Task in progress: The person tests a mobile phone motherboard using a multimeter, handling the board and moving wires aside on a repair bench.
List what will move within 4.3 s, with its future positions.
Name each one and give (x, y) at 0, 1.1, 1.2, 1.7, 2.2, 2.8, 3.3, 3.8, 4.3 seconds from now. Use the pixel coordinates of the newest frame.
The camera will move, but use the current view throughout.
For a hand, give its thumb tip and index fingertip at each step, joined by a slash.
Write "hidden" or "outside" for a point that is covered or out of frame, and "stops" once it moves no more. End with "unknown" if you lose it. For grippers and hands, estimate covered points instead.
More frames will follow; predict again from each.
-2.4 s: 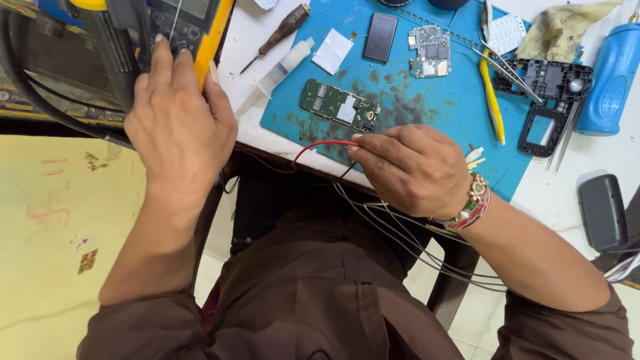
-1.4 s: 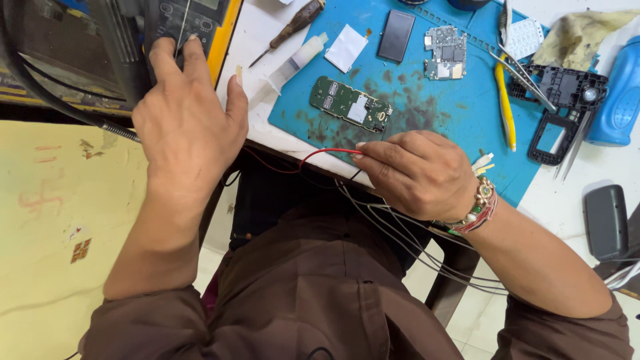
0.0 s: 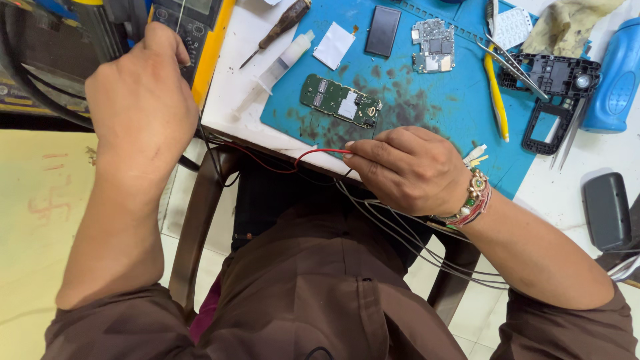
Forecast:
red multimeter probe lead: (328, 151) (347, 152) (347, 150) hidden hidden hidden hidden hidden hidden
black multimeter probe lead: (348, 173) (346, 173) (345, 171) (355, 143) (349, 143) stops
left hand: (170, 62)/(175, 52) (338, 157)/(352, 134) (335, 157)/(353, 135) (311, 136)/(332, 104) (319, 138)/(335, 104) stops
right hand: (363, 166)/(349, 155) (370, 165)/(345, 151) (367, 160)/(346, 150) (376, 104)/(370, 91) (365, 97)/(364, 89) (367, 100)/(362, 89) (368, 101)/(363, 91) stops

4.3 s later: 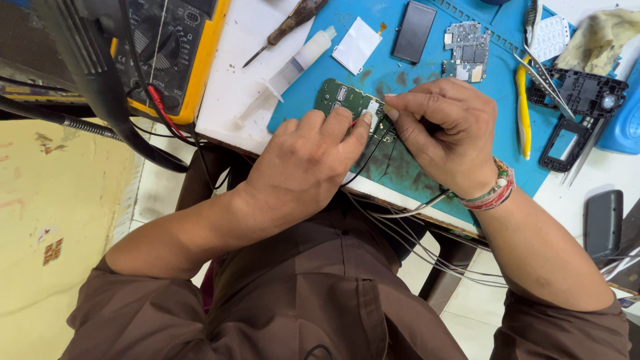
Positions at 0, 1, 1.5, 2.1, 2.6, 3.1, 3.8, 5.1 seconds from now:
right hand: (395, 109)/(393, 101) (392, 110)/(388, 101) (392, 114)/(387, 105) (409, 102)/(417, 91) (401, 110)/(408, 110) (401, 110)/(407, 112) (402, 112)/(408, 110) (400, 116)/(409, 116)

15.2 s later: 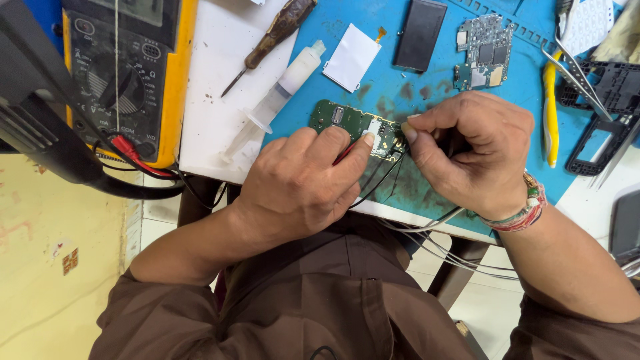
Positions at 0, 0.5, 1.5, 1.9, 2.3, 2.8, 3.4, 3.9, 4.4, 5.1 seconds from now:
black multimeter probe lead: (386, 175) (385, 175) (389, 185) (387, 184) (386, 184) (386, 184) (402, 174) (400, 171) (403, 168) (404, 167)
right hand: (411, 128)/(418, 123) (413, 128)/(420, 124) (418, 158)/(420, 150) (409, 159)/(412, 149) (408, 157)/(413, 150) (408, 157)/(410, 149) (437, 126)/(442, 116) (425, 137)/(426, 125) (425, 134)/(430, 126) (430, 134)/(438, 130)

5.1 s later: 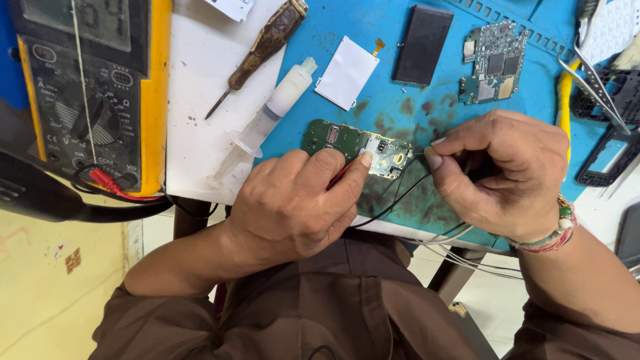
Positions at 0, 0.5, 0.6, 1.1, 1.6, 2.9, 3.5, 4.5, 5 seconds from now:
green phone motherboard: (358, 147) (358, 147) (358, 147) (375, 153) (417, 162) (434, 178) (434, 186) (422, 190) (406, 137)
red multimeter probe lead: (340, 175) (348, 201) (350, 207) (359, 234) stops
black multimeter probe lead: (407, 191) (422, 207) (419, 217) (420, 276) stops
left hand: (352, 186)/(365, 159) (365, 208)/(351, 187) (374, 218)/(344, 198) (359, 190)/(396, 155) (391, 193)/(424, 206) (409, 200)/(450, 220) (403, 201)/(451, 225) (409, 201)/(461, 195) (424, 206)/(447, 176)
right hand: (436, 150)/(445, 147) (470, 160)/(450, 158) (472, 161)/(452, 160) (489, 149)/(488, 144) (441, 203)/(452, 189) (462, 189)/(473, 185) (461, 191)/(473, 189) (463, 204)/(500, 186) (454, 209)/(470, 182)

